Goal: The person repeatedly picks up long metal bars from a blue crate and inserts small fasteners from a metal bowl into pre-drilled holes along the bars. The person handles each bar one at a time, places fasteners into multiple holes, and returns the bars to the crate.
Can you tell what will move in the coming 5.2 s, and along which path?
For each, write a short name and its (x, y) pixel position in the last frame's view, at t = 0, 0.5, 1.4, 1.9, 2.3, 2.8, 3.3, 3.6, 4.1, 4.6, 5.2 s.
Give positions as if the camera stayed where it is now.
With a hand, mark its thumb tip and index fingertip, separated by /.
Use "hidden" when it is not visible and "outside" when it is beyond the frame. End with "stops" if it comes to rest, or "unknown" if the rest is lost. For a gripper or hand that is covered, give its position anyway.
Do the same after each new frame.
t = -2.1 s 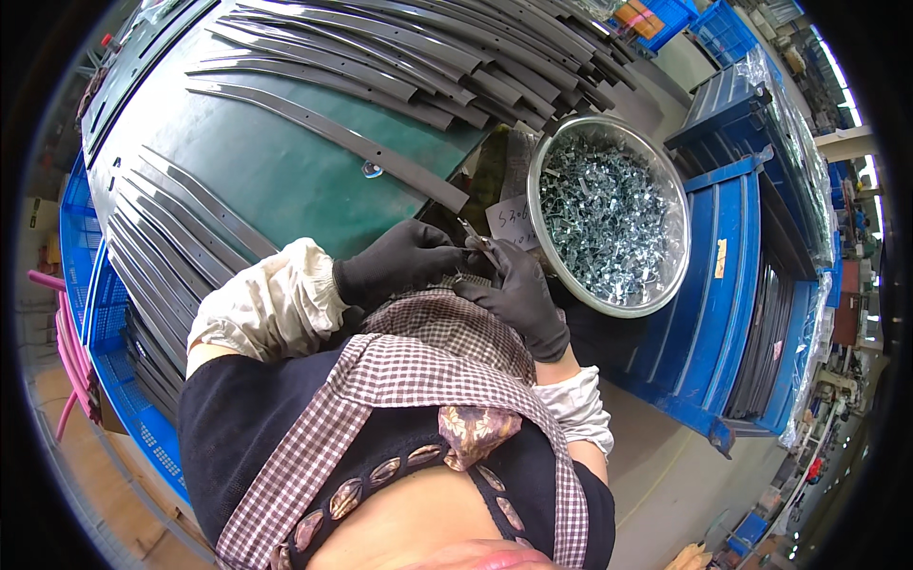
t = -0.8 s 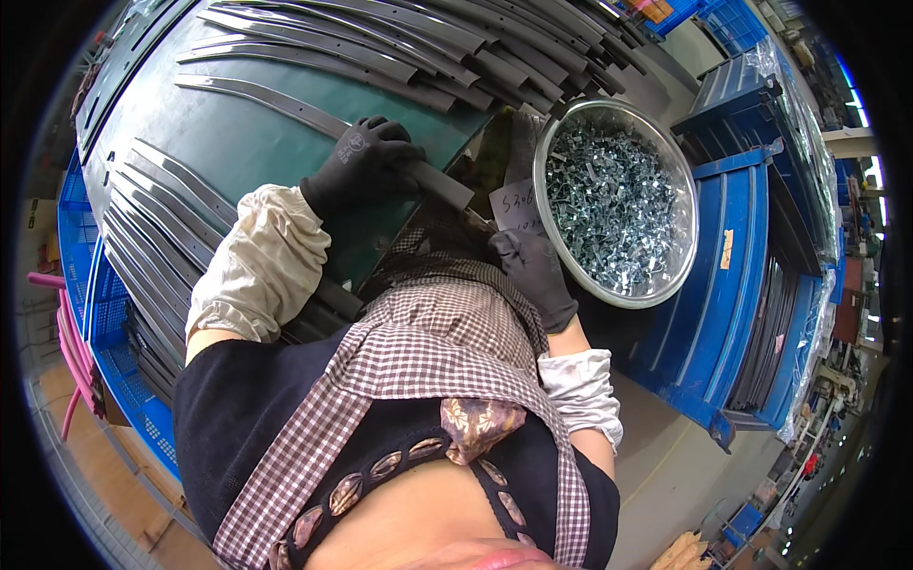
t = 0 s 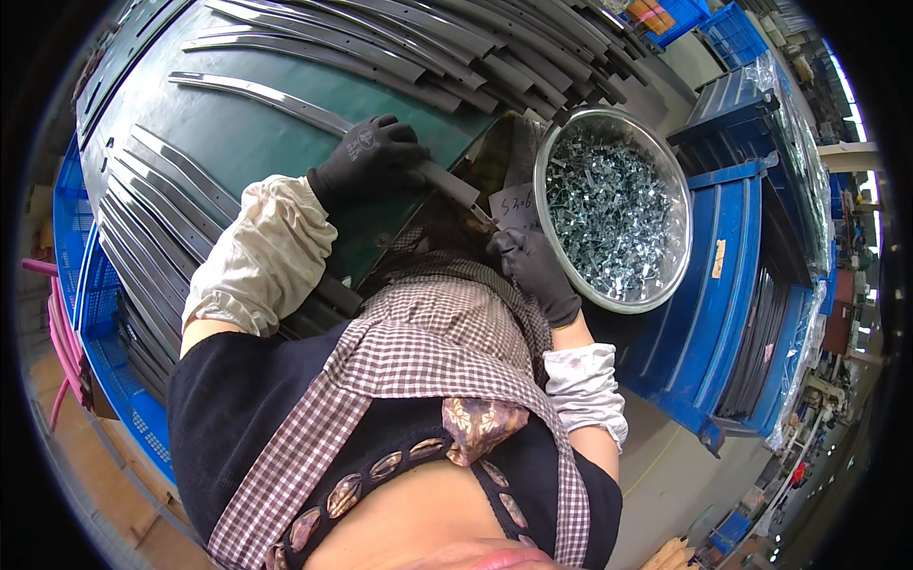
long dark curved metal bar: (328, 121) (329, 119) (232, 182) stops
long dark curved metal bar: (321, 54) (321, 54) (298, 51) (314, 96) (331, 129) (331, 135) stops
small flat metal hand tool: (485, 219) (483, 213) (611, 212) (634, 206) (587, 191) (471, 247) (481, 239) (495, 219) (489, 219) (490, 239) (487, 231)
small silver metal clip: hidden hidden hidden hidden (540, 226) (449, 237) (468, 247) (487, 234) hidden hidden hidden
left hand: (414, 181)/(424, 153) (414, 181)/(424, 156) (371, 76)/(378, 44) (429, 162)/(427, 137) (449, 208)/(452, 182) (465, 257)/(453, 253) (457, 236)/(453, 220) (426, 211)/(437, 178) stops
right hand: (499, 234)/(493, 251) (485, 221)/(498, 226) (605, 209)/(610, 212) (627, 202)/(624, 205) (569, 211)/(562, 199) (459, 283)/(477, 229) (473, 264)/(491, 224) (487, 239)/(499, 211) (489, 230)/(490, 227) (501, 253)/(502, 253) (491, 244)/(502, 244)

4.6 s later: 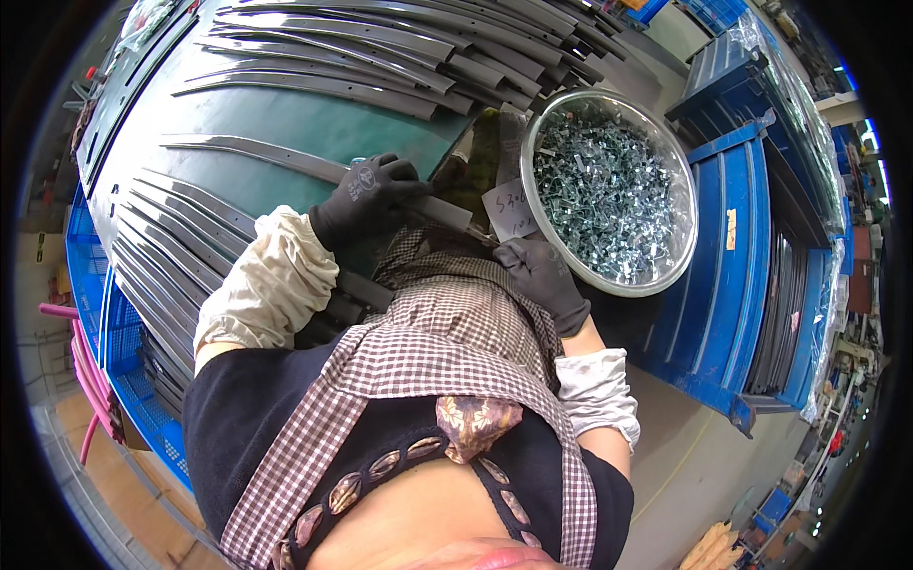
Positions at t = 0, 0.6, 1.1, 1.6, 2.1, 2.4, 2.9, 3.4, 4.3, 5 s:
long dark curved metal bar: (311, 165) (309, 164) (285, 172) (245, 198) stops
long dark curved metal bar: (302, 84) (302, 84) (302, 84) (302, 84) (316, 121) (325, 128) (326, 144) (320, 155) (337, 127) (337, 127)
small flat metal hand tool: (486, 239) (480, 232) (571, 223) (606, 185) (634, 194) (635, 198) (581, 225) (572, 237) (534, 273) (496, 242)
small silver metal clip: hidden hidden hidden hidden hidden (599, 215) (527, 239) (516, 254) (479, 250) (477, 245)
left hand: (414, 222)/(427, 189) (417, 223)/(427, 190) (391, 217)/(400, 196) (351, 129)/(351, 108) (416, 180)/(427, 159) (424, 189)/(435, 172) (435, 202)/(441, 185) (435, 195)/(441, 179) (470, 282)/(473, 268) (453, 225)/(476, 194)
right hand: (498, 252)/(501, 251) (486, 243)/(498, 242) (565, 230)/(572, 226) (585, 205)/(605, 178) (623, 195)/(631, 185) (607, 208)/(606, 203) (545, 238)/(540, 231) (535, 251)/(531, 245) (495, 276)/(491, 263) (483, 255)/(481, 234)

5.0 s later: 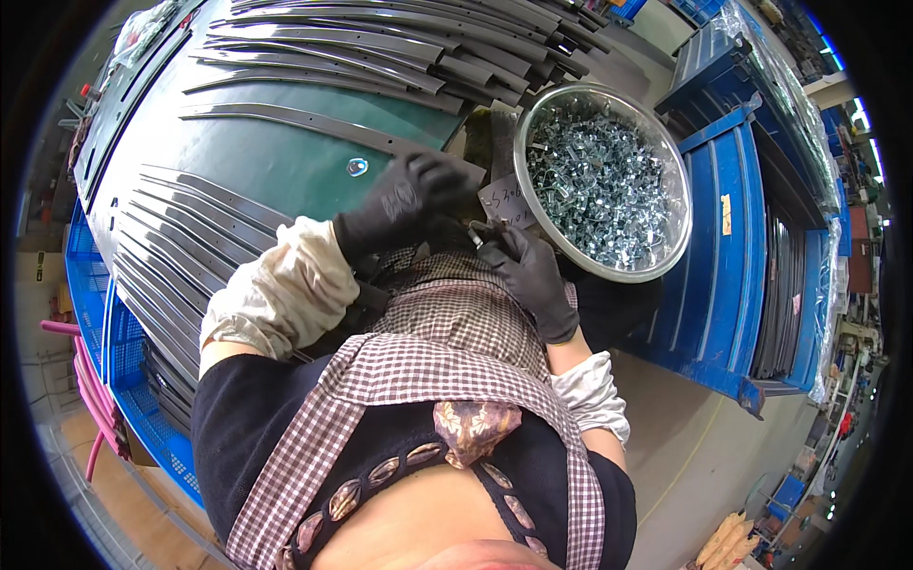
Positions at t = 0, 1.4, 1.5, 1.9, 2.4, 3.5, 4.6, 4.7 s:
long dark curved metal bar: (334, 128) (332, 141) (330, 141) (330, 144) (330, 144) (240, 204) stops
long dark curved metal bar: (325, 80) (325, 80) (325, 80) (325, 80) (325, 80) (280, 74) (306, 115) (309, 112)
small flat metal hand tool: (494, 234) (494, 228) (493, 227) (491, 231) (530, 232) hidden (620, 194) (626, 192)
left hand: (450, 220)/(471, 188) (437, 211)/(455, 183) (438, 212)/(454, 185) (437, 214)/(454, 188) (434, 209)/(452, 185) (377, 108)/(381, 51) (463, 140)/(451, 66) (466, 138)/(454, 67)
right hand: (482, 247)/(479, 228) (507, 241)/(508, 243) (507, 242)/(509, 244) (504, 243)/(509, 246) (542, 241)/(549, 241) (597, 200)/(618, 187) (614, 197)/(618, 197) (621, 193)/(623, 196)

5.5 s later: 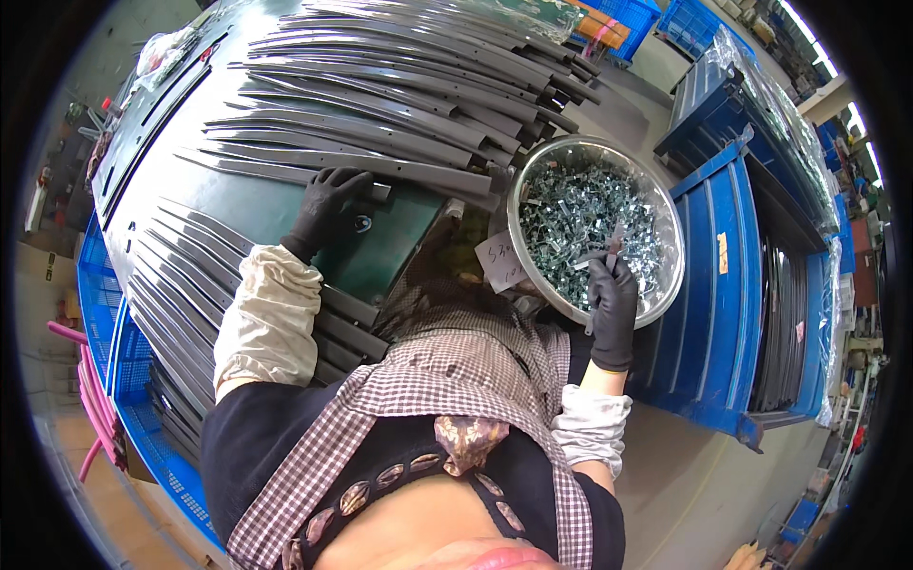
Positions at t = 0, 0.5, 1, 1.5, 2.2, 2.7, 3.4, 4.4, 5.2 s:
long dark curved metal bar: (285, 172) (322, 202) (333, 213) (333, 213) (330, 213) (334, 212) (333, 212) (257, 250) (257, 250)
small flat metal hand tool: (615, 245) (570, 261) (511, 299) (488, 300) (489, 290) (480, 267) (479, 289) hidden hidden
small silver metal clip: (582, 264) (528, 281) (466, 296) (459, 306) (476, 296) hidden hidden hidden hidden
left hand: (367, 206)/(367, 181) (444, 244)/(442, 224) (452, 334)/(465, 310) (442, 325)/(446, 308) (437, 279)/(452, 250) (427, 278)/(438, 252) (424, 277)/(441, 245) (351, 361)/(370, 336) (341, 278)/(345, 247)
right hand: (595, 263)/(587, 262) (549, 279)/(542, 280) (489, 312)/(485, 301) (473, 326)/(467, 312) (481, 304)/(481, 286) (472, 286)/(469, 274) (486, 301)/(494, 297) (577, 257)/(591, 231) (582, 249)/(596, 247)

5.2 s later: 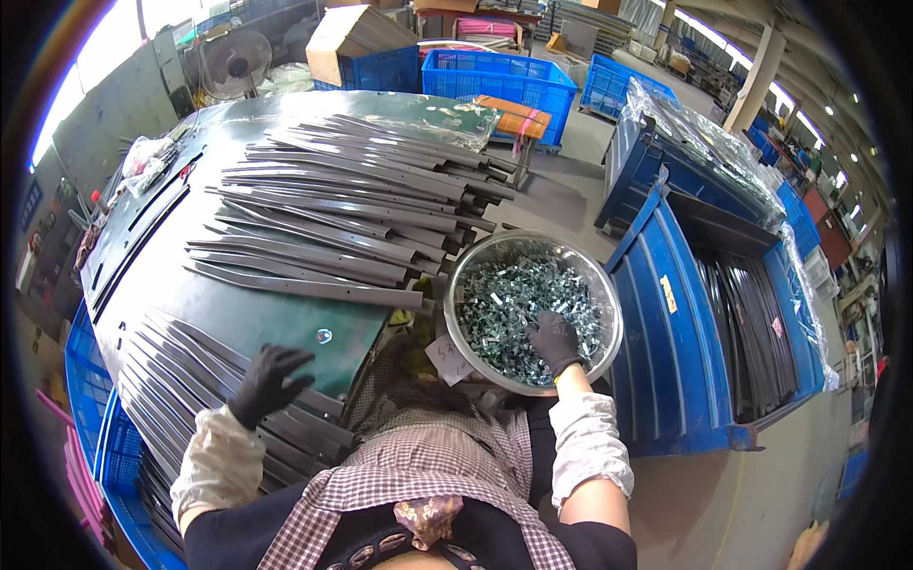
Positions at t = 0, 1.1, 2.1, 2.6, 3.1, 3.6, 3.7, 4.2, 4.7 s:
long dark curved metal bar: (300, 286) (294, 310) (291, 319) (300, 323) (303, 322) (304, 327) (303, 327) (303, 327) (272, 339)
small flat metal hand tool: hidden hidden (551, 299) (422, 383) (442, 376) (430, 366) (430, 367) (431, 382) (506, 353)
small silver metal clip: hidden hidden (530, 316) (416, 391) (428, 379) hidden hidden hidden hidden
left hand: (310, 383)/(311, 357) (359, 332)/(359, 312) (358, 353)/(365, 335) (390, 404)/(409, 384) (393, 373)/(403, 338) (383, 372)/(392, 352) (381, 373)/(390, 351) (381, 374)/(394, 351) (350, 376)/(354, 362)
right hand: (525, 331)/(538, 326) (542, 330)/(550, 328) (533, 313)/(538, 323) (407, 411)/(405, 395) (429, 392)/(430, 372) (420, 377)/(423, 368) (427, 374)/(431, 366) (438, 390)/(445, 388) (493, 356)/(500, 351)

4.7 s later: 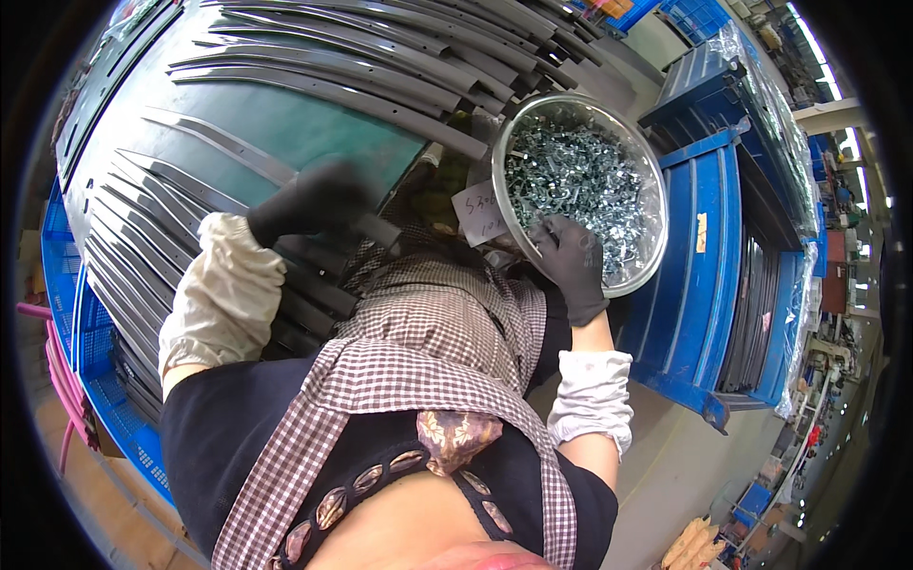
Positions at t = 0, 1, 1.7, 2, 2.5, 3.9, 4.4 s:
long dark curved metal bar: (264, 165) (229, 180) stops
long dark curved metal bar: (331, 91) (307, 116) (301, 144) (312, 130) (324, 130) stops
small flat metal hand tool: (549, 232) (554, 188) (496, 249) (509, 247) (468, 261) (474, 231) (469, 242)
small silver metal clip: hidden hidden (465, 251) (474, 254) (445, 273) hidden hidden
left hand: (358, 219)/(366, 201) (412, 176)/(418, 158) (401, 206)/(425, 171) (403, 183)/(425, 168) (418, 273)/(440, 254) (411, 210)/(434, 190) (414, 214)/(436, 188)
right hand: (534, 230)/(542, 227) (545, 192)/(548, 200) (478, 266)/(473, 265) (487, 268)/(480, 265) (454, 282)/(447, 281) (478, 238)/(477, 242) (480, 250)/(482, 252)

